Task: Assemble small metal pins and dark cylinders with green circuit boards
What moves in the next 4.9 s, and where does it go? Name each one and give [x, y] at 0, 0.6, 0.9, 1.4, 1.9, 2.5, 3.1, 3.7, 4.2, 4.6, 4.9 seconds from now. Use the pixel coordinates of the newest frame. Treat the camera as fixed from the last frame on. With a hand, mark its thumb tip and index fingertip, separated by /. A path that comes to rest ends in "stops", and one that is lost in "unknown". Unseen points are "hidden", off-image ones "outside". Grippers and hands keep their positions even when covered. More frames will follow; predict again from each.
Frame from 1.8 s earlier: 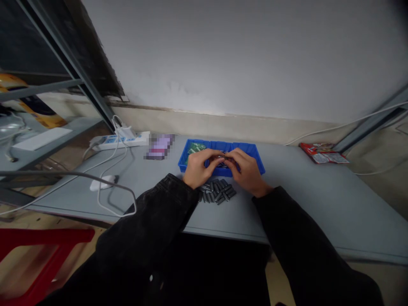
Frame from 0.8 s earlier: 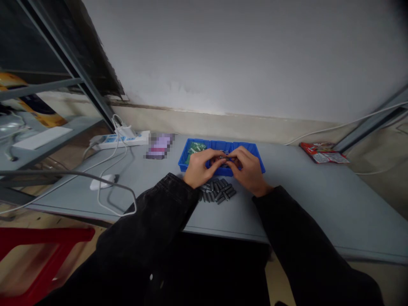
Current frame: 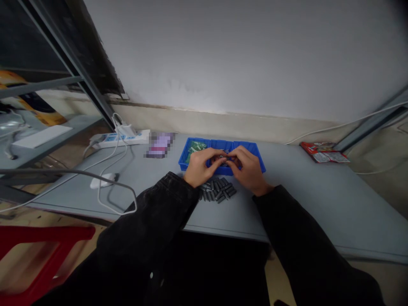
small dark gray metal cylinder: [226, 156] [225, 156] [225, 155] [226, 156] [226, 151] [252, 149] [240, 150] hidden hidden hidden hidden
small dark gray metal cylinder: hidden hidden hidden hidden hidden hidden hidden hidden [228, 187] [229, 185] [236, 177]
left hand: [226, 160]/[227, 156] [226, 159]/[226, 155] [225, 158]/[226, 155] [224, 158]/[225, 155] [221, 153]/[220, 150] [230, 175]/[230, 175] [231, 181]/[228, 180] [233, 191]/[230, 186] [234, 192]/[228, 188] [234, 191]/[231, 187] [237, 180]/[235, 175]
right hand: [228, 159]/[227, 160] [228, 159]/[225, 159] [229, 159]/[221, 157] [229, 157]/[223, 157] [230, 155]/[227, 150] [254, 146]/[254, 147] [245, 148]/[241, 148] [242, 146]/[238, 148] [241, 146]/[237, 149] [241, 147]/[238, 149] [240, 149]/[237, 152]

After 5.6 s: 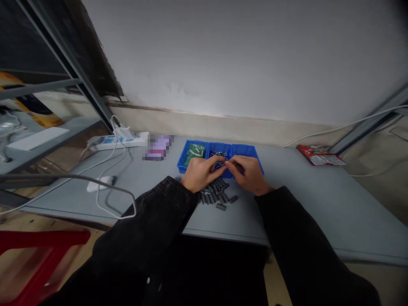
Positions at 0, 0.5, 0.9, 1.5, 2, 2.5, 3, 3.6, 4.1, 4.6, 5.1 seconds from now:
right hand: [227, 164]/[231, 171] [231, 161]/[229, 166] [231, 161]/[225, 159] stops

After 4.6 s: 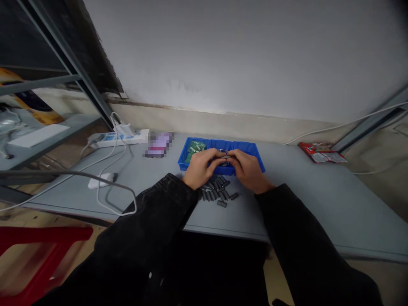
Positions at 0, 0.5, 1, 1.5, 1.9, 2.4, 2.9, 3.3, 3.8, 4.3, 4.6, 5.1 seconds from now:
small dark gray metal cylinder: [226, 157] [226, 157] [226, 157] [226, 156] [225, 157] [254, 138] [244, 148] hidden hidden hidden hidden hidden
small dark gray metal cylinder: [234, 196] [234, 196] [234, 196] [234, 196] [234, 196] [234, 196] [234, 196] [234, 196] [234, 196] [239, 193] [240, 183] [226, 157]
left hand: [225, 160]/[225, 158] [225, 160]/[225, 158] [225, 160]/[226, 158] [224, 159]/[225, 155] [225, 159]/[226, 155] [228, 166]/[229, 165] [231, 184]/[237, 181] [230, 176]/[235, 174] [236, 204]/[237, 193] [239, 196]/[239, 193] [238, 185]/[241, 182] [223, 159]/[224, 156]
right hand: [229, 159]/[225, 159] [230, 159]/[225, 159] [229, 158]/[225, 161] [229, 158]/[227, 156] [229, 158]/[226, 163] [254, 140]/[255, 139] [247, 150]/[244, 153] [240, 143]/[239, 146] [235, 145]/[233, 146] [236, 147]/[233, 148] [241, 146]/[238, 148] [228, 160]/[226, 157]

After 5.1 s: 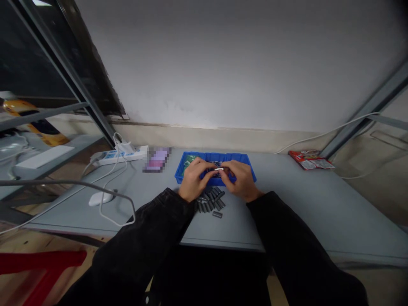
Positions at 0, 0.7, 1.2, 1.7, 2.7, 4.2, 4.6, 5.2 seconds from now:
small dark gray metal cylinder: [219, 169] [216, 169] [217, 169] [216, 169] [217, 162] [246, 155] hidden hidden
left hand: [216, 171]/[217, 168] [214, 171]/[215, 168] [215, 171]/[215, 169] [215, 172]/[216, 167] [216, 168]/[218, 163] [215, 185]/[216, 186] [214, 203]/[215, 196] [218, 174]/[224, 165]
right hand: [221, 171]/[219, 169] [220, 174]/[216, 168] [220, 174]/[215, 168] [220, 170]/[216, 169] [221, 164]/[217, 166] [246, 154]/[246, 156] [244, 155]/[243, 154] [227, 163]/[226, 165]

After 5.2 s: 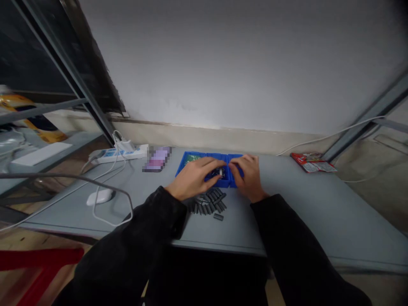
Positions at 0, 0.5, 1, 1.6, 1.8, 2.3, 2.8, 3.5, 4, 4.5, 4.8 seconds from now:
left hand: [220, 176]/[226, 167] [218, 173]/[220, 167] stops
right hand: [229, 165]/[228, 167] [222, 171]/[216, 170] [226, 169]/[221, 166] [222, 172]/[220, 167] [224, 170]/[220, 171] stops

